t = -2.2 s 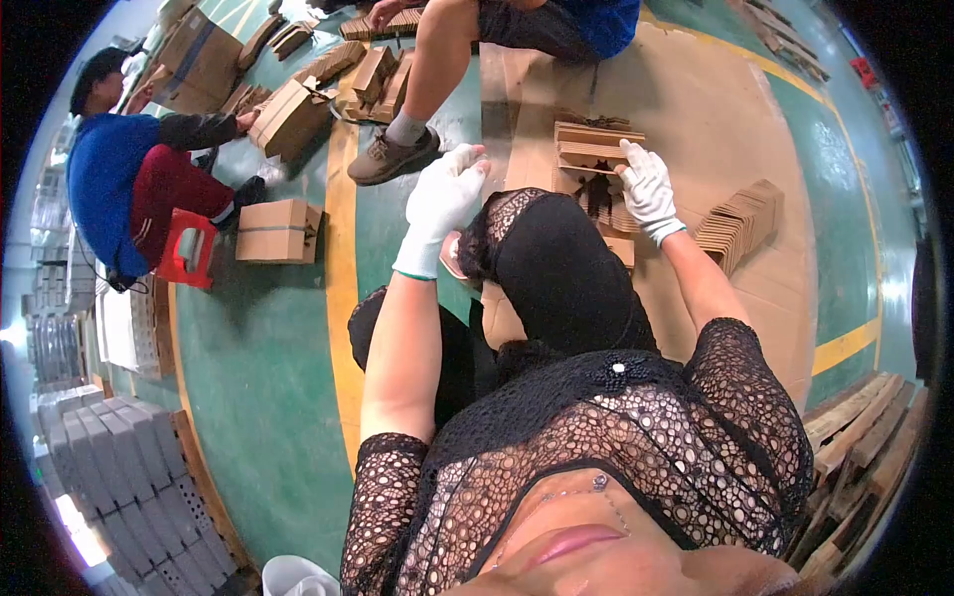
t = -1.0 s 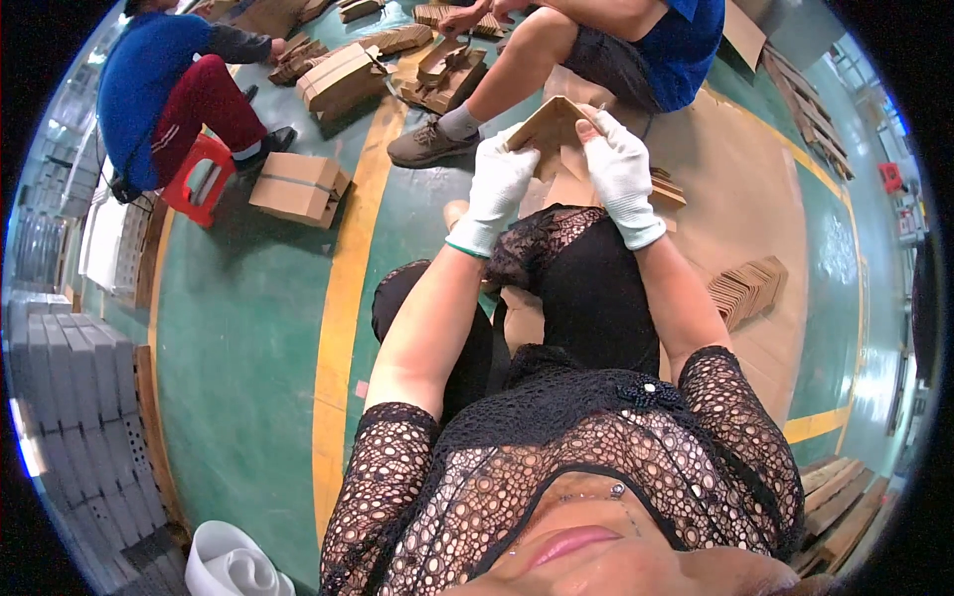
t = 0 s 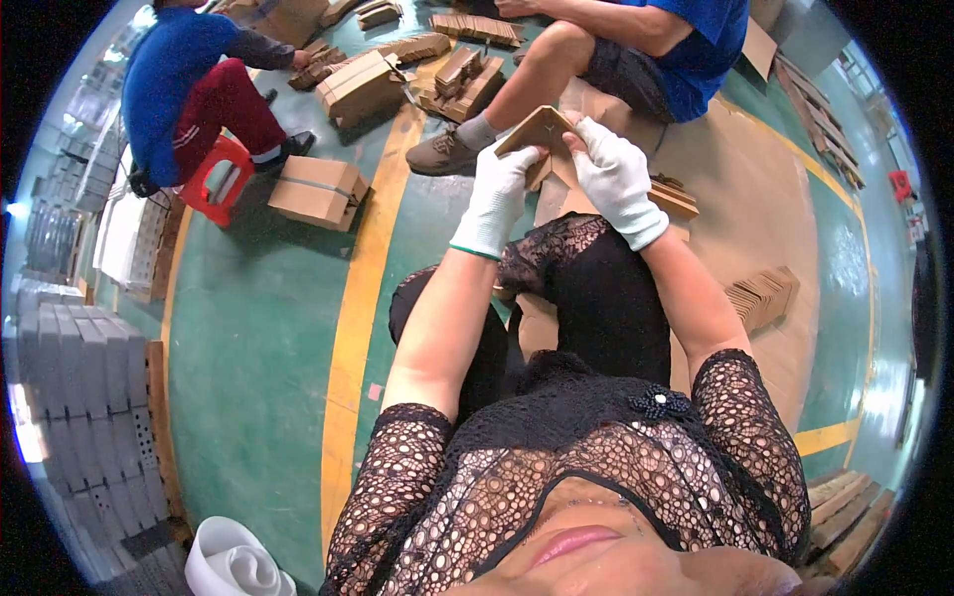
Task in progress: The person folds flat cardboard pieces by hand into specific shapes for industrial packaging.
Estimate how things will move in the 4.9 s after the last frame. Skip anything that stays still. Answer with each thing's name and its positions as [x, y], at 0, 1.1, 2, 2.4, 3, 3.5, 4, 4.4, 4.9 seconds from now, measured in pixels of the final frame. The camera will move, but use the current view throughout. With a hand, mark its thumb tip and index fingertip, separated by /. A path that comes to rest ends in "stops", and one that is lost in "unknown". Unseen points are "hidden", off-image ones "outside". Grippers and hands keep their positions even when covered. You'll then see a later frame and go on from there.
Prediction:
brown die-cut cardboard piece: [541, 130] [711, 337] hidden hidden hidden hidden hidden hidden hidden
brown die-cut cardboard piece: hidden hidden [644, 202] [647, 208] [660, 204] [587, 149] [559, 127] [548, 131] [690, 328]
left hand: [540, 151]/[537, 132] [547, 169]/[542, 154] [551, 173]/[543, 154] [565, 185]/[560, 170] [573, 189]/[571, 171] [538, 154]/[553, 152] [534, 147]/[543, 120] [528, 144]/[530, 127] [556, 162]/[545, 140]
right hand: [569, 139]/[568, 116] [719, 344]/[721, 353] [663, 234]/[666, 204] [672, 228]/[671, 215] [694, 228]/[693, 205] [645, 146]/[633, 134] [594, 148]/[585, 119] [583, 151]/[586, 139] [697, 344]/[698, 352]

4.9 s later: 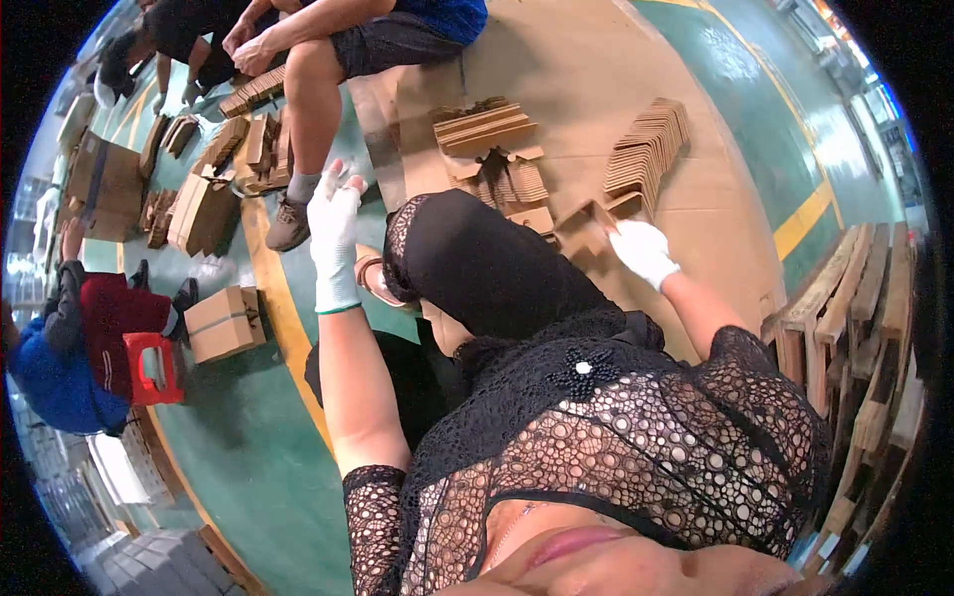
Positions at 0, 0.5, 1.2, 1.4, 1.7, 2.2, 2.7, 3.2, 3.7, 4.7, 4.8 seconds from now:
brown die-cut cardboard piece: [587, 225] [626, 211] [626, 198] [618, 196] [618, 196] [618, 196] hidden hidden hidden hidden hidden
brown die-cut cardboard piece: hidden hidden hidden hidden hidden [478, 147] [402, 167] [362, 136] [325, 155] [325, 163] [324, 165]
left hand: [354, 179]/[338, 165] [343, 187]/[338, 174] [351, 188]/[347, 177] [354, 190]/[350, 178] [352, 192]/[346, 181] [354, 190]/[331, 171] [375, 195]/[379, 175] [339, 188]/[344, 171] [314, 187]/[309, 171] stops
right hand: [611, 230]/[619, 235] [642, 218]/[651, 230] [635, 196]/[650, 163] [629, 192]/[647, 162] [616, 194]/[638, 155] [520, 160]/[503, 139] [419, 128]/[387, 114] [383, 119]/[372, 111] [348, 155]/[327, 139] [342, 170]/[332, 157] [342, 170]/[331, 156]

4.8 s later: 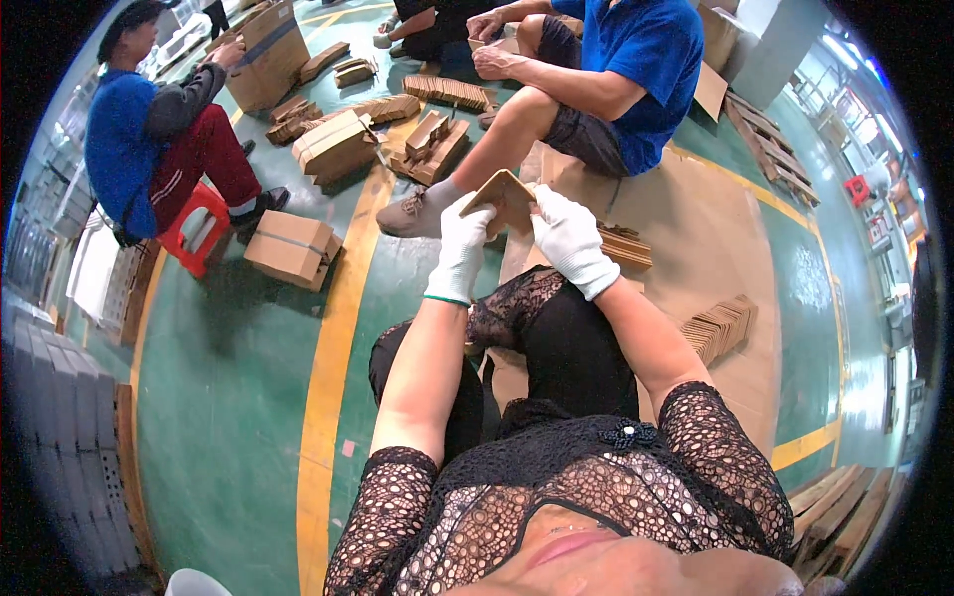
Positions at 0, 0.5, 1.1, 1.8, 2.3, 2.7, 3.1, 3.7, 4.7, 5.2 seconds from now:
brown die-cut cardboard piece: [502, 195] [567, 211] [669, 372] hidden hidden hidden hidden hidden hidden hidden
brown die-cut cardboard piece: hidden hidden hidden [605, 262] [600, 266] [552, 243] [541, 196] [512, 190] [503, 179] [510, 195]
left hand: [493, 208]/[495, 196] [539, 224]/[534, 190] [520, 227]/[515, 212] [511, 229]/[507, 215] [523, 241]/[523, 228] [530, 249]/[551, 230] [506, 211]/[514, 202] [493, 208]/[499, 196] [497, 201]/[502, 189] [500, 207]/[504, 203]
right hand: [532, 211]/[531, 196] [604, 221]/[611, 220] [681, 382]/[682, 389] [632, 293]/[636, 269] [623, 278]/[627, 266] [595, 225]/[588, 210] [575, 198]/[569, 196] [544, 204]/[544, 195] [544, 195]/[534, 164] [538, 200]/[533, 185]

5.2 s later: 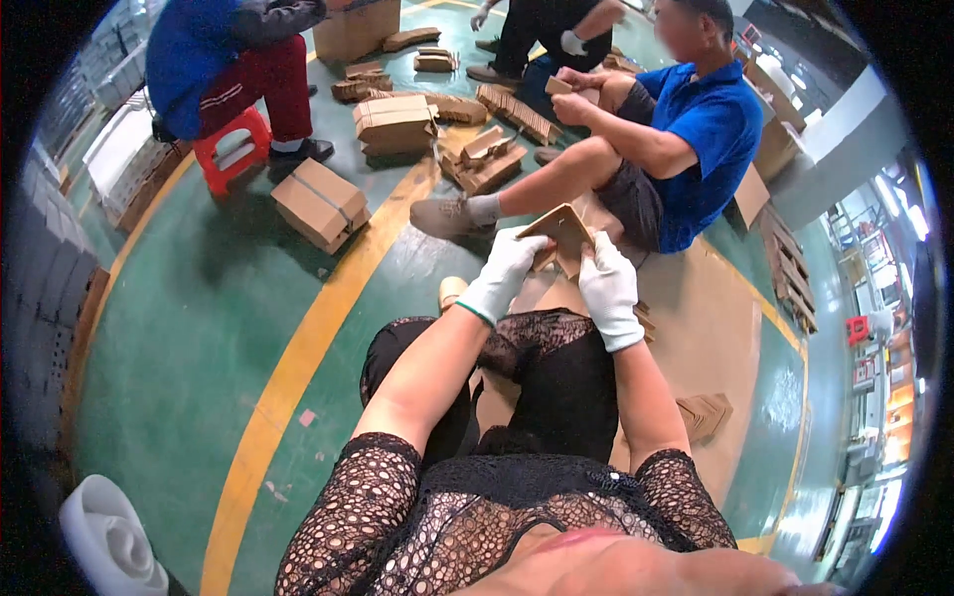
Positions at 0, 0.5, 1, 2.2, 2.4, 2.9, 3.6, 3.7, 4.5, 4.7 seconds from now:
brown die-cut cardboard piece: [562, 232] [564, 233] [560, 231] [649, 439] [634, 448] [637, 438] [637, 436] hidden hidden hidden
brown die-cut cardboard piece: hidden hidden hidden hidden hidden hidden hidden hidden [619, 330] [596, 293]
left hand: [548, 240]/[551, 237] [551, 238]/[552, 238] [549, 239]/[550, 239] [568, 271]/[567, 250] [560, 277]/[560, 262] [557, 272]/[556, 257] [547, 271]/[547, 257] [547, 273]/[548, 259] [572, 291]/[576, 267] [567, 292]/[573, 266]
right hand: [587, 247]/[587, 231] [587, 249]/[588, 231] [585, 248]/[586, 230] [664, 442]/[664, 449] [641, 463]/[641, 470] [646, 450]/[667, 442] [650, 437]/[675, 413] [647, 413]/[668, 384] [646, 347]/[647, 338] [633, 305]/[631, 282]

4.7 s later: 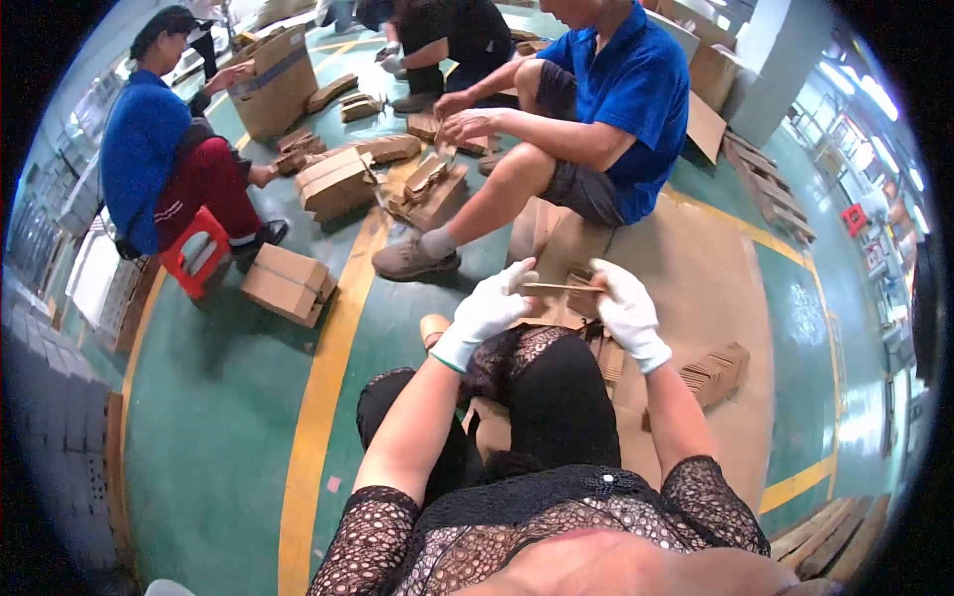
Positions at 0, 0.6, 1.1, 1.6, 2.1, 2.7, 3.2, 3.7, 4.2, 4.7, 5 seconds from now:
brown die-cut cardboard piece: [563, 294] [540, 266] [508, 247] [497, 250] [492, 250] [478, 250] [477, 248] [476, 248] [539, 266] [652, 430] [663, 427]
left hand: [532, 303]/[534, 272] [509, 278]/[522, 267] [494, 260]/[498, 248] [485, 261]/[489, 242] [480, 257]/[481, 240] [468, 254]/[465, 234] [464, 253]/[462, 239] [459, 255]/[458, 230] [521, 278]/[516, 241] [512, 268]/[509, 253] [500, 269]/[496, 256]
right hand: [606, 294]/[597, 271] [593, 264]/[580, 248] [541, 265]/[537, 243] [529, 272]/[527, 243] [527, 273]/[523, 241] [518, 280]/[509, 243] [510, 273]/[506, 242] [510, 267]/[508, 236] [571, 284]/[578, 285] [670, 442]/[673, 446] [675, 437]/[679, 441]

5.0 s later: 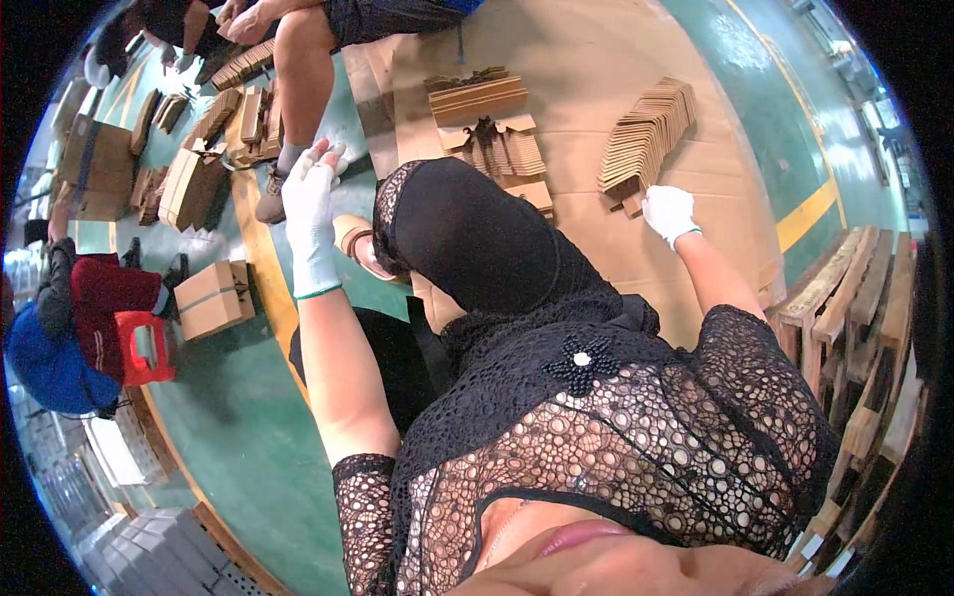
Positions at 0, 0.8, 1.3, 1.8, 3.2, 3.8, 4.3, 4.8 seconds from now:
brown die-cut cardboard piece: hidden hidden [486, 120] [354, 128] [301, 136] [295, 149] [314, 140] [561, 103]
left hand: [326, 153]/[322, 142] [339, 159]/[329, 147] [353, 149]/[348, 135] [340, 163]/[351, 151] [307, 151]/[306, 143] [293, 165]/[286, 150] [308, 152]/[280, 137] [319, 139]/[305, 123]
right hand: [646, 200]/[653, 202] [515, 122]/[500, 91] [522, 110]/[517, 100] [400, 79]/[360, 64] [335, 130]/[321, 119] [320, 149]/[317, 125] [361, 144]/[375, 137] [599, 115]/[609, 121]

